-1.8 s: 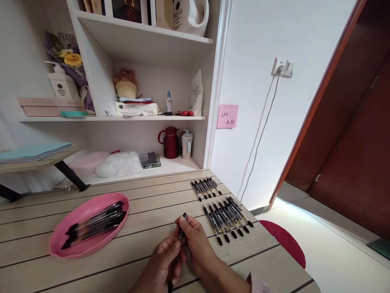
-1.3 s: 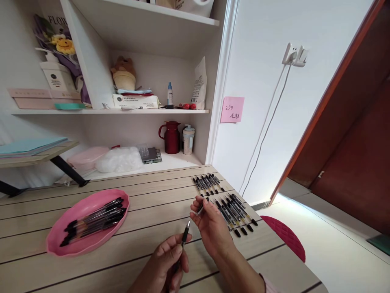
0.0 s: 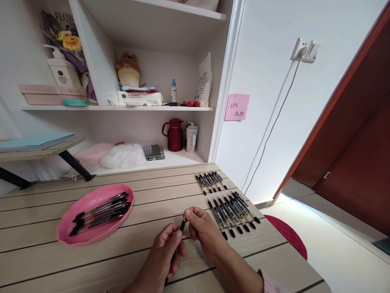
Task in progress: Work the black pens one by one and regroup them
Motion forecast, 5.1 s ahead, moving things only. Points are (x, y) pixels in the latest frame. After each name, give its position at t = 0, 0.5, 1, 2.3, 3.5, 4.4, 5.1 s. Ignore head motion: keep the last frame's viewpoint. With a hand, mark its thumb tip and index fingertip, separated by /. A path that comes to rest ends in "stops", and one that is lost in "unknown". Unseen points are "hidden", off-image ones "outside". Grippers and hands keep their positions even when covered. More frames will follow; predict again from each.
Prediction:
black gel pen: (176, 247) (176, 247) (175, 250) (160, 239) (163, 241) (159, 237) (160, 238)
black pen cap: (196, 214) (197, 215) (195, 216) (186, 211) (199, 180) hidden hidden
left hand: (183, 230)/(186, 237) (183, 230)/(186, 236) (183, 230)/(185, 239) (173, 223)/(170, 232) (175, 224)/(174, 232) (170, 220)/(169, 227) (170, 221)/(172, 225)
right hand: (186, 212)/(186, 219) (185, 214)/(183, 216) (183, 216)/(185, 220) (183, 220)/(180, 217) (201, 180)/(201, 178) (175, 218)/(175, 222) (204, 191)/(205, 192)

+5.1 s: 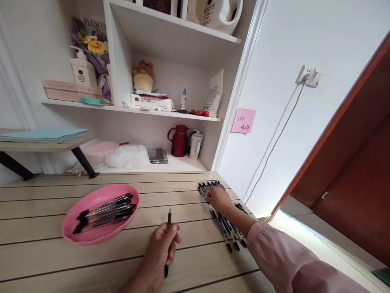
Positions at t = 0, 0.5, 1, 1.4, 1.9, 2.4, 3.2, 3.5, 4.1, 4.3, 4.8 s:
black gel pen: (168, 243) (169, 243) (172, 240) (171, 230) (196, 196) (199, 193) stops
left hand: (179, 226)/(180, 230) (180, 226)/(181, 232) (174, 224)/(179, 225) (169, 220)/(173, 217) (172, 222)/(178, 215) (174, 224)/(181, 220) (174, 223)/(181, 221) (175, 224)/(181, 222) (175, 224)/(182, 223) (176, 224)/(182, 222) (154, 212)/(155, 206)
right hand: (209, 199)/(210, 200) (204, 199)/(205, 196) (200, 210)/(202, 214) (181, 247)/(180, 228) (201, 203)/(200, 204) (205, 198)/(203, 197) (204, 198)/(205, 196) (204, 198)/(205, 197) (204, 200)/(206, 197) (205, 200)/(207, 198) (188, 266)/(190, 268)

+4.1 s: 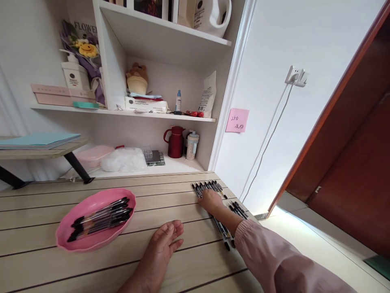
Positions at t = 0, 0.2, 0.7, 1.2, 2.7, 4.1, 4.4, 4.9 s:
left hand: (172, 226)/(179, 224) (173, 226)/(179, 224) (151, 215)/(152, 209) (111, 209)/(114, 210) (191, 244)/(194, 234) (195, 247)/(197, 239) (196, 249)/(200, 245) (194, 244)/(197, 248)
right hand: (201, 200)/(203, 198) (202, 200)/(204, 198) (186, 267)/(188, 270) (193, 239)/(195, 244) (215, 210)/(213, 206) (219, 217)/(220, 222) (200, 221)/(202, 232) (196, 226)/(194, 234)

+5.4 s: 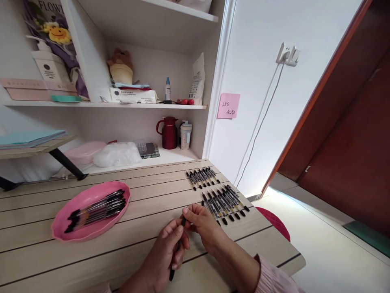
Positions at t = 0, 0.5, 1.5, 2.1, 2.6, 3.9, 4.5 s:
black gel pen: (177, 247) (177, 242) (178, 242) (178, 244) (180, 243) (200, 218) (205, 212)
left hand: (184, 225)/(188, 227) (182, 223)/(186, 224) (183, 225)/(188, 225) (185, 226)/(189, 225) (187, 228)/(189, 224) (180, 222)/(182, 214) (183, 224)/(185, 219)
right hand: (185, 208)/(185, 217) (185, 208)/(182, 212) (210, 214)/(214, 221) (211, 218)/(216, 222) (211, 219)/(216, 223) (207, 234)/(206, 234) (212, 222)/(210, 223)

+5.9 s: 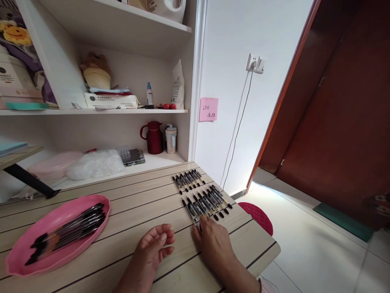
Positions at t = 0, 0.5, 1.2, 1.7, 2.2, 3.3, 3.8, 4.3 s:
black gel pen: hidden hidden hidden hidden hidden hidden (70, 230) (122, 228)
left hand: (167, 233)/(170, 228) (184, 248)/(187, 239) (199, 233)/(193, 207) (197, 232)/(190, 205) (197, 231)/(191, 208) (65, 233)/(70, 235) (57, 231)/(66, 235) (124, 238)/(131, 232)
right hand: (197, 226)/(199, 230) (225, 238)/(221, 246) (217, 229)/(214, 237) (213, 229)/(214, 239) (214, 227)/(213, 235) (220, 244)/(221, 254) (219, 246)/(220, 255) (209, 237)/(206, 241)

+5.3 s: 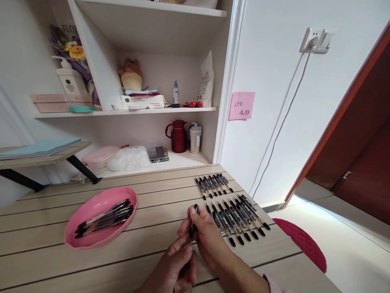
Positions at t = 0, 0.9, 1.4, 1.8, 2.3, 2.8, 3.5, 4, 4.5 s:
black gel pen: (190, 240) (180, 252) (181, 250) (181, 252) (181, 249) (179, 254) (176, 249) (165, 240) (164, 238)
black pen cap: (196, 212) (198, 215) (196, 213) (196, 215) (198, 213) (196, 215) (199, 212) (179, 232) (184, 228)
left hand: (194, 245)/(203, 242) (186, 234)/(188, 235) (184, 233)/(189, 238) (185, 233)/(189, 237) (185, 232)/(188, 239) (183, 232)/(187, 240) (179, 230)/(183, 233) (176, 226)/(175, 229) (175, 226)/(173, 232)
right hand: (195, 205)/(192, 216) (184, 216)/(190, 222) (187, 212)/(186, 217) (185, 215)/(188, 218) (187, 211)/(188, 218) (185, 214)/(186, 219) (186, 213)/(188, 216) (181, 234)/(179, 233) (187, 233)/(187, 233)

